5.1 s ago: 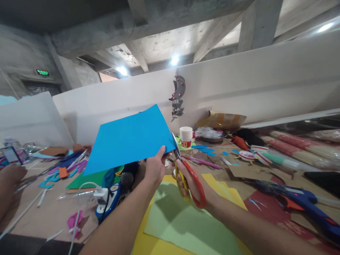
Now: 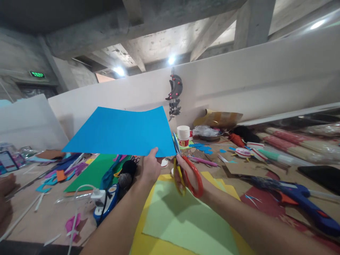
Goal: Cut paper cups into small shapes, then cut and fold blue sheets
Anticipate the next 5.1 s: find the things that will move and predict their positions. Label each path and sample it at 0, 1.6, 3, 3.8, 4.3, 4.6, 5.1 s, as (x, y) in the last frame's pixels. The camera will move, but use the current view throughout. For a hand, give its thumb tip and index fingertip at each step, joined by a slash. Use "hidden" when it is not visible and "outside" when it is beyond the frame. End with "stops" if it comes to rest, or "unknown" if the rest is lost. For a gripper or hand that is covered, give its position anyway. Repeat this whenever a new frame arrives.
blue paper sheet: hidden hidden (120, 133) (112, 135) (108, 135) (99, 130) (98, 129)
right hand: (176, 154)/(171, 163) (175, 155)/(175, 166) (178, 150)/(177, 161) (176, 150)/(177, 162) (177, 150)/(178, 162) (176, 150)/(177, 163) (175, 151)/(180, 165)

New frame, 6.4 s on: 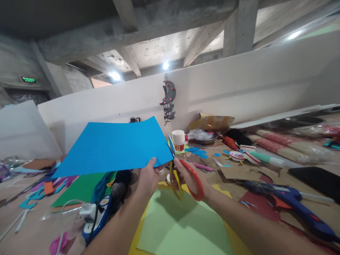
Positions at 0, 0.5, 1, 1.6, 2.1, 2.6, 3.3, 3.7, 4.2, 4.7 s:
blue paper sheet: (118, 147) (115, 149) (120, 150) (121, 151) (118, 148) (117, 144) (122, 147) (126, 148) (126, 149) (121, 147)

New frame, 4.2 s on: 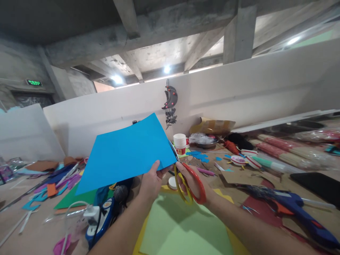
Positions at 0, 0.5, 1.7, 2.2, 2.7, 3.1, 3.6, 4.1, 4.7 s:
blue paper sheet: (129, 152) (125, 149) hidden (127, 151) (118, 152) (129, 151) (133, 151) stops

